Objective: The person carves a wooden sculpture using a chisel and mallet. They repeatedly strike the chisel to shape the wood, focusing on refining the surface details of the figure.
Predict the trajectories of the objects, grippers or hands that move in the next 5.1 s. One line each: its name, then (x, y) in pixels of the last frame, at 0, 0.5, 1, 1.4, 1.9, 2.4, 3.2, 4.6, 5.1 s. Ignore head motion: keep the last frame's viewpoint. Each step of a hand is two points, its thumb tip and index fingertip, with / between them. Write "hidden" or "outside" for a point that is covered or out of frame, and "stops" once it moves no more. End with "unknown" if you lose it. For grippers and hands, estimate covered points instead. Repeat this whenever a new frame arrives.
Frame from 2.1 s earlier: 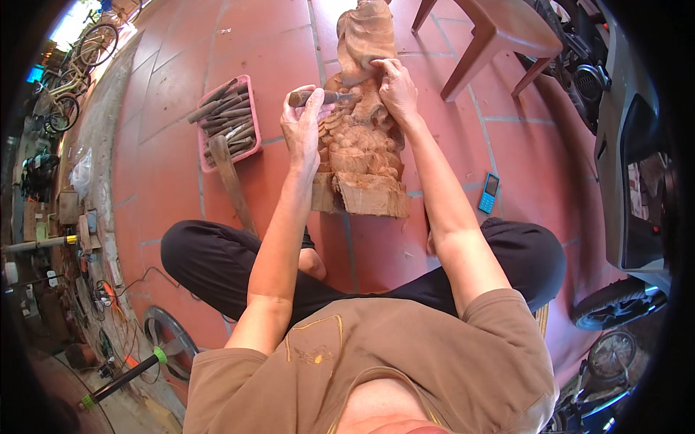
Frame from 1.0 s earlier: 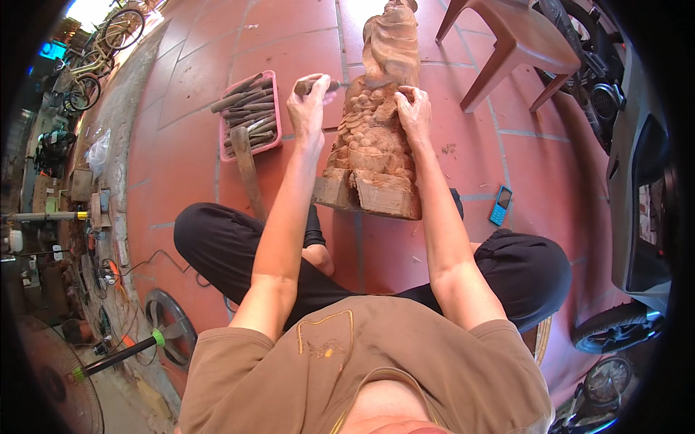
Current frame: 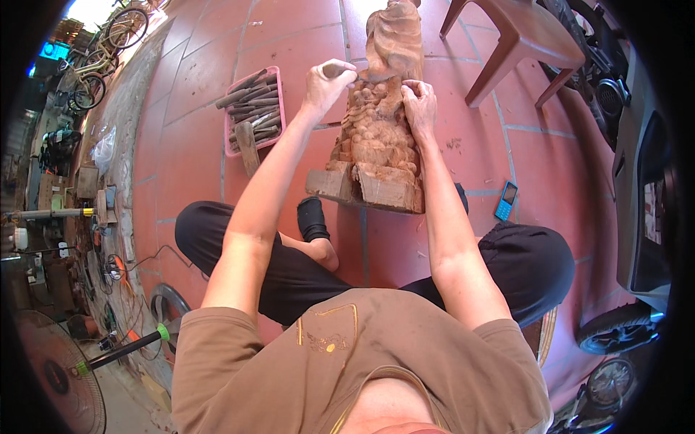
wooden-handled carving chisel: (342, 73) (349, 52) (361, 58) (339, 63) (299, 78) (280, 75) (275, 74) (303, 68) (353, 68)
left hand: (354, 74)/(357, 70) (359, 54)/(357, 57) (371, 64)/(372, 66) (352, 68)/(352, 69) (316, 80)/(311, 85) (299, 77)/(294, 80) (292, 75)/(288, 77) (323, 73)/(317, 73) (365, 71)/(364, 67)
right hand: (405, 88)/(407, 86) (404, 89)/(405, 86) (412, 90)/(409, 86) (411, 90)/(409, 86) (380, 90)/(376, 85) (386, 88)/(386, 90) (383, 94)/(380, 91) (403, 111)/(413, 102) (406, 104)/(416, 102)

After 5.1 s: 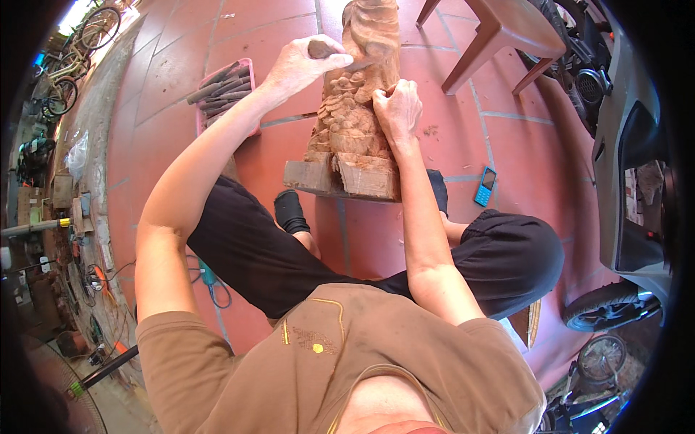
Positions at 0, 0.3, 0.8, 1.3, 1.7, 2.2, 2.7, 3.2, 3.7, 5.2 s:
wooden-handled carving chisel: (330, 55) (343, 50) (342, 57) (341, 55) (341, 63) (338, 58) (340, 49) (342, 45) (344, 44) (337, 49)
left hand: (343, 58)/(342, 55) (361, 47)/(359, 49) (355, 48)/(353, 50) (349, 46)/(346, 50) (357, 57)/(354, 60) (358, 51)/(357, 55) (359, 47)/(358, 50) (362, 47)/(360, 49) (364, 47)/(362, 51) (352, 45)/(349, 48)
right hand: (384, 92)/(394, 89) (388, 94)/(396, 95) (435, 101)/(435, 97) (383, 85)/(385, 79) stops

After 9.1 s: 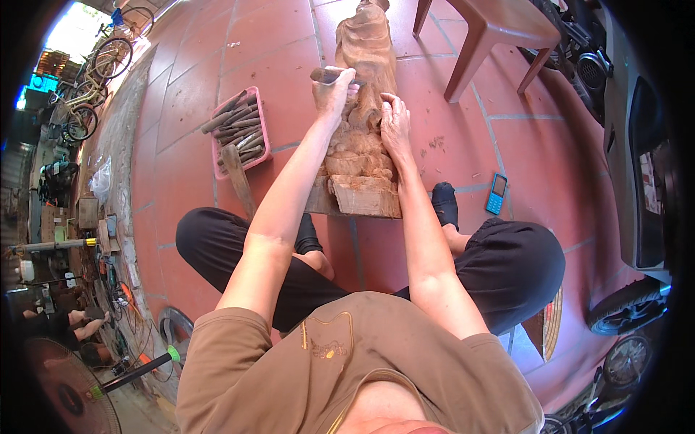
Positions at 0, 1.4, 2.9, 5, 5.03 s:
wooden-handled carving chisel: (335, 78) (338, 70) (328, 84) (330, 93) (331, 93)
left hand: (351, 71)/(349, 73) (358, 70)/(355, 73) (341, 77)/(339, 78) (346, 91)/(343, 92) (348, 92)/(344, 94)

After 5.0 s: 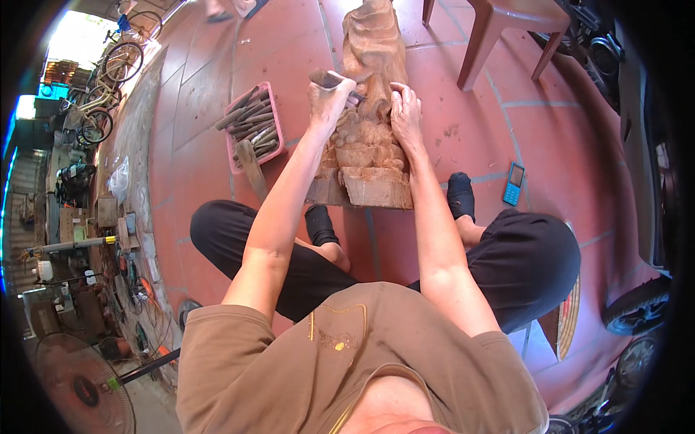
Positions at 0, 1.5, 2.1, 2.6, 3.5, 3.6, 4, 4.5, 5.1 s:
wooden-handled carving chisel: (336, 84) (338, 76) (338, 62) (351, 63) (362, 77) (366, 79) (375, 90) (403, 95) (425, 69)
left hand: (353, 82)/(350, 83) (352, 69)/(350, 72) (355, 54)/(352, 57) (367, 58)/(364, 65) (381, 79)/(372, 81) (385, 79)/(373, 79) (380, 88)/(363, 73) (376, 95)/(379, 70) (360, 105)/(354, 94)
right hand: (394, 92)/(393, 84) (396, 91)/(394, 85) (390, 90)/(389, 83) (392, 92)/(390, 85) (411, 87)/(409, 76) (411, 87)/(409, 74) (373, 118)/(367, 76) (385, 102)/(391, 91) (403, 69)/(411, 63)

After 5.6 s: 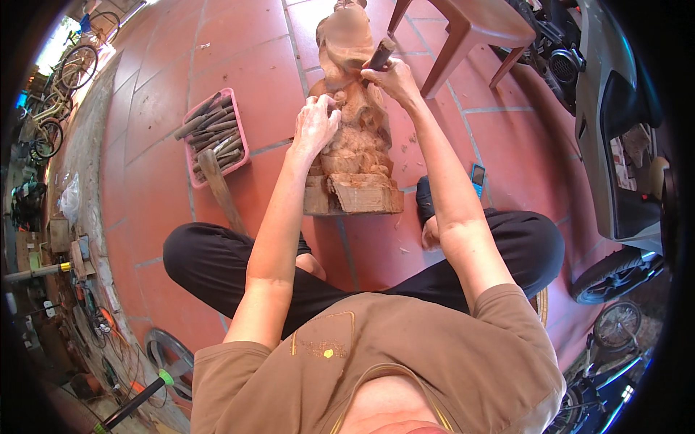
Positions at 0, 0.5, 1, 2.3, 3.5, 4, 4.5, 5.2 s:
wooden-handled carving chisel: (379, 59) (373, 61) (365, 76) (378, 72) (371, 62) (381, 84) (364, 75) (367, 74)
left hand: (336, 112)/(329, 104) (337, 112)/(331, 104) (337, 112)/(330, 104) (339, 111)/(333, 105) (350, 138)/(321, 117) (347, 142)/(320, 122) (346, 142)/(320, 121) unknown
right hand: (364, 74)/(367, 69) (362, 75)/(364, 64) (361, 84)/(359, 76) (369, 84)/(368, 77) (362, 76)/(363, 69) (373, 102)/(372, 92) (360, 88)/(360, 78) (363, 87)/(364, 76)

